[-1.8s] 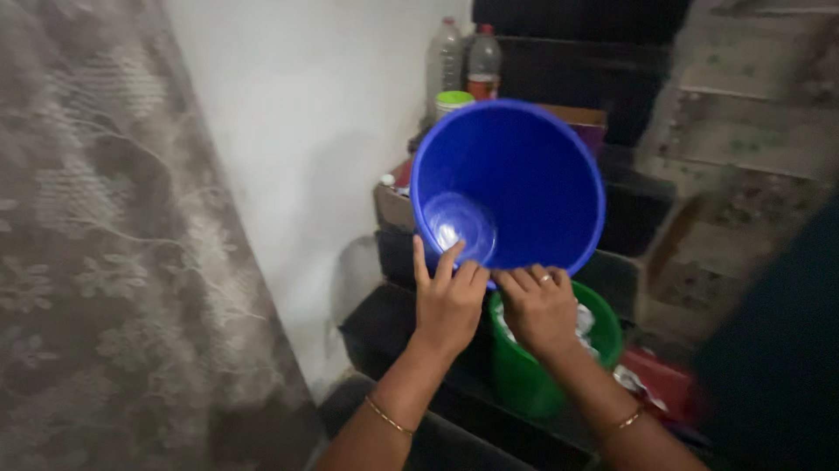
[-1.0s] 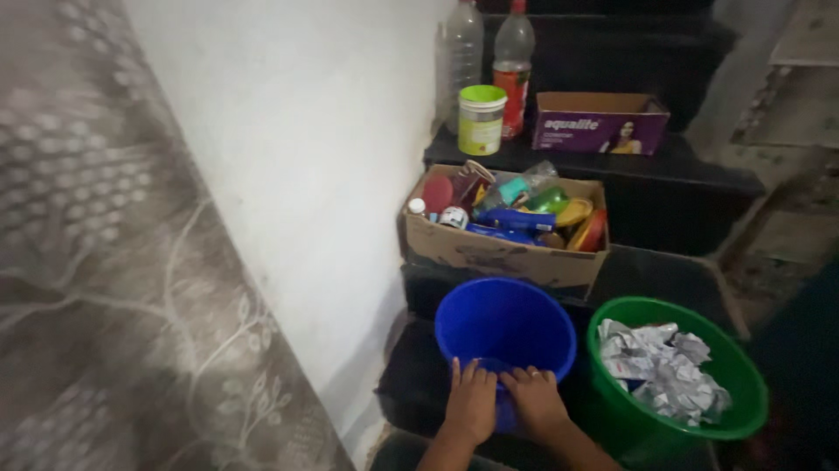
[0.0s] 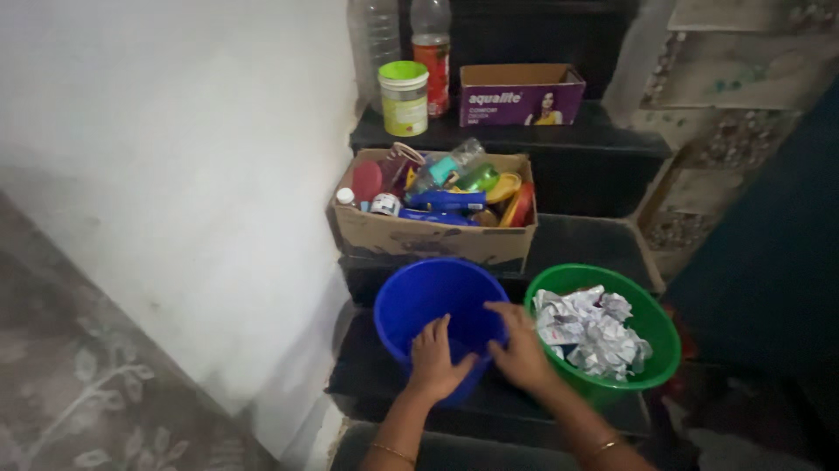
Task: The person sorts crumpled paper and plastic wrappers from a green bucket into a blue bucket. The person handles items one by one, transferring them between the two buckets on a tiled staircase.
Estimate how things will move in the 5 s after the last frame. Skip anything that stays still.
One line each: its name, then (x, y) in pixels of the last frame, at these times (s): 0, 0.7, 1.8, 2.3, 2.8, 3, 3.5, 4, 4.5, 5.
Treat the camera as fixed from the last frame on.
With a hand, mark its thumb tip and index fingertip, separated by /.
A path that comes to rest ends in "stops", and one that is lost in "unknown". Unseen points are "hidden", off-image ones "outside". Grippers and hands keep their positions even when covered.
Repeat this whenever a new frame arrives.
crumpled white paper: hidden (557, 331) (494, 266) (425, 360) stops
crumpled white paper: hidden (585, 347) (562, 276) (514, 322) (473, 362) (457, 377) stops
crumpled white paper: hidden hidden hidden hidden hidden (598, 305) (595, 321) (587, 274) (433, 296) (454, 348)
left hand: (475, 357)/(445, 313) (577, 361)/(580, 323) (519, 264)/(516, 245) (416, 297)/(412, 276) (522, 303)/(522, 266) (579, 321)/(581, 278) (597, 337)/(612, 307) (575, 273)/(604, 247) (417, 294)/(421, 243) (428, 278)/(420, 236)
right hand: (494, 346)/(489, 305) (596, 375)/(587, 320) (564, 294)/(567, 260) (436, 329)/(456, 292) (537, 312)/(571, 277) (591, 322)/(631, 289) (598, 337)/(599, 295) (584, 273)/(599, 246) (423, 297)/(446, 263) (446, 305)/(470, 268)

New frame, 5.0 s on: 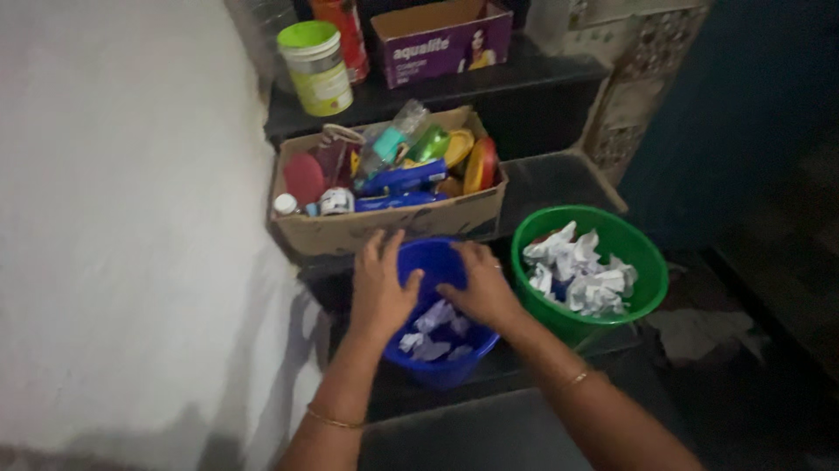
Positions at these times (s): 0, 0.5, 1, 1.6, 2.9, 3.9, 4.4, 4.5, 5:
crumpled white paper: hidden hidden (542, 256) (441, 246) (430, 332) stops
crumpled white paper: hidden hidden (584, 275) (528, 226) (452, 352) hidden hidden hidden hidden
crumpled white paper: hidden hidden (584, 298) (584, 298) hidden (522, 395) (592, 382) (610, 376) (585, 315)
left hand: (419, 273)/(397, 229) (572, 277)/(564, 241) (578, 263)/(577, 254) (462, 243)/(442, 232) (555, 393)/(561, 370) (528, 423)/(531, 393) (583, 425)/(582, 383) (611, 412)/(609, 373) (612, 370)/(604, 333)
right hand: (443, 291)/(456, 243) (581, 294)/(586, 248) (596, 278)/(594, 267) (544, 212)/(548, 202) (572, 372)/(571, 351) (523, 404)/(522, 390) (593, 387)/(601, 372) (615, 385)/(624, 370) (635, 339)/(633, 315)

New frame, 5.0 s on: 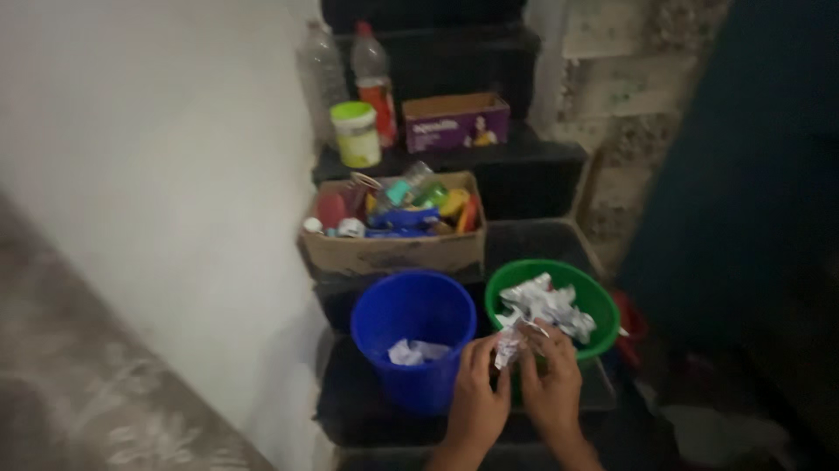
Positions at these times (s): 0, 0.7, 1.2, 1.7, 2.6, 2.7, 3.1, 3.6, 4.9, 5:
crumpled white paper: (515, 343) (408, 346) (408, 346) (408, 346) hidden hidden hidden hidden hidden hidden
red and silver foil wrapper: (524, 292) (524, 292) (526, 296) (528, 300) (442, 256) (417, 273) (395, 349) (401, 333) stops
blue plastic bottle: (537, 341) (537, 341) (537, 341) (537, 341) (537, 341) (537, 341) (537, 341) (537, 341) (513, 224) (494, 202)
left hand: (504, 366)/(497, 333) (382, 304)/(367, 279) (485, 300)/(475, 276) (518, 315)/(513, 283) (414, 238)/(417, 233) (386, 263)/(390, 256) (346, 332)/(363, 307) (440, 313)/(438, 281) (516, 239)/(504, 213) (494, 225)/(482, 192)
right hand: (525, 345)/(524, 326) (408, 310)/(408, 288) (518, 298)/(526, 279) (540, 315)/(545, 293) (468, 245)/(459, 237) (446, 263)/(437, 253) (425, 332)/(407, 319) (469, 312)/(465, 286) (520, 220)/(521, 202) (501, 197)/(504, 180)

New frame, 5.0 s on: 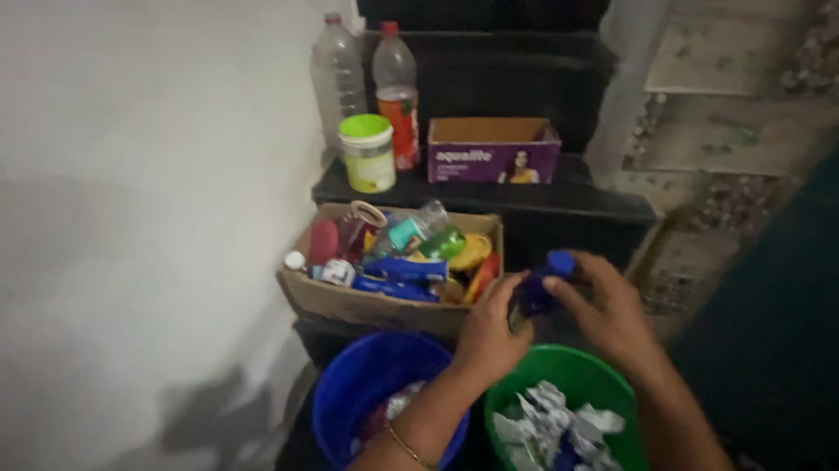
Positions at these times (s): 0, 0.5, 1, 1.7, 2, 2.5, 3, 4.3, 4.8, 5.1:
blue plastic bottle: (537, 289) (471, 267) stops
crumpled white paper: hidden hidden hidden hidden (576, 437) (490, 360) (402, 442) (402, 442) hidden hidden
crumpled white paper: hidden hidden hidden hidden hidden hidden (521, 408) (549, 406) (474, 366) (392, 386)
left hand: (532, 324)/(523, 272) (448, 305)/(436, 255) (477, 300)/(471, 249) (563, 456)/(568, 415) (568, 450)/(575, 412) (473, 388)/(479, 351) (377, 401)/(376, 364) (538, 440)/(536, 383) (458, 375)/(453, 361) (369, 391)/(372, 366)
right hand: (550, 286)/(558, 258) (471, 231)/(493, 218) (499, 263)/(515, 243) (579, 464)/(569, 418) (589, 435)/(579, 413) (497, 381)/(494, 347) (432, 414)/(426, 369) (562, 422)/(560, 400) (488, 387)/(488, 364) (405, 413)/(400, 383)

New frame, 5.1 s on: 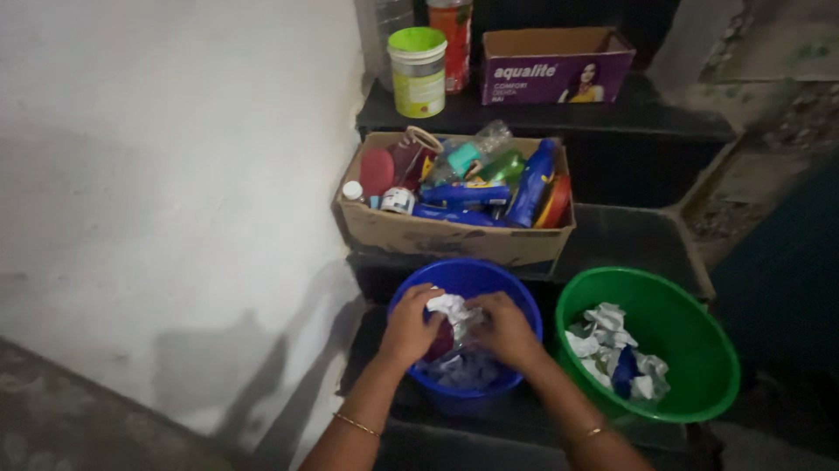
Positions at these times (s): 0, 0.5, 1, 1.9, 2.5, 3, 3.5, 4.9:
crumpled white paper: (452, 310) (423, 333) (423, 333) (423, 333) (423, 333) hidden hidden hidden
crumpled white paper: hidden hidden (600, 318) (604, 301) (420, 292) (421, 312) (422, 332) (422, 332)
crumpled white paper: hidden hidden hidden (613, 314) (479, 303) (468, 357) (468, 357) hidden
crumpled white paper: hidden hidden hidden hidden hidden (639, 372) (639, 372) (523, 290)
left hand: (442, 313)/(442, 290) (523, 323)/(520, 295) (602, 334)/(611, 305) (618, 309)/(624, 278) (421, 303)/(407, 276) (463, 323)/(454, 297) (630, 370)/(636, 341) (525, 291)/(513, 282)
right hand: (477, 332)/(470, 305) (566, 323)/(566, 301) (599, 335)/(601, 304) (628, 314)/(622, 289) (476, 313)/(469, 287) (525, 335)/(526, 308) (670, 371)/(656, 349) (537, 298)/(541, 278)

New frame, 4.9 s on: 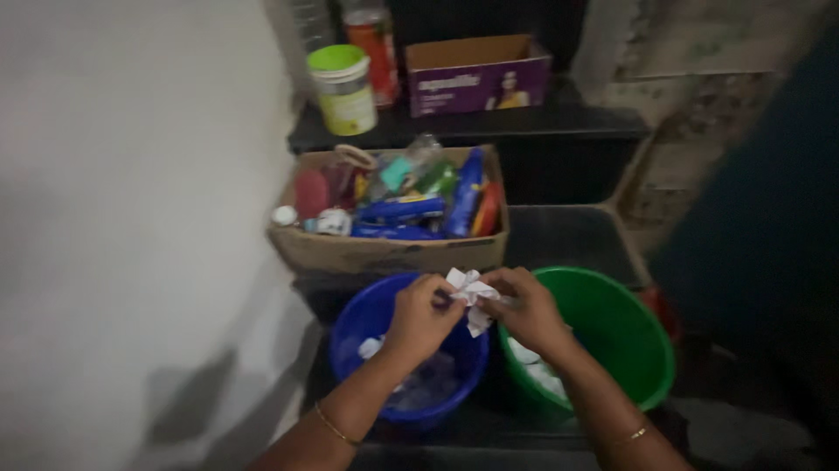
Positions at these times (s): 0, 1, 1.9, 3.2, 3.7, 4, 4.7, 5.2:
crumpled white paper: (471, 296) (442, 327) stops
crumpled white paper: (530, 358) (546, 373) (541, 319) (395, 350) (395, 350) (395, 350) (395, 350) hidden
crumpled white paper: hidden (599, 384) (587, 307) (418, 349) (418, 349) (418, 349) (418, 349) hidden
dark green plastic bottle: hidden hidden (547, 368) (547, 368) (547, 368) (553, 373) (587, 276) (477, 186)
left hand: (464, 301)/(453, 292) (555, 348)/(557, 321) (535, 321)/(541, 289) (385, 299)/(376, 276) (539, 313)/(533, 287) (541, 315)/(548, 298) (531, 267)/(513, 257) (447, 237)/(433, 222)
right hand: (480, 304)/(484, 284) (587, 346)/(583, 324) (604, 314)/(595, 300) (438, 309)/(456, 288) (572, 332)/(577, 323) (544, 357)/(547, 346) (579, 278)/(586, 251) (465, 198)/(497, 152)

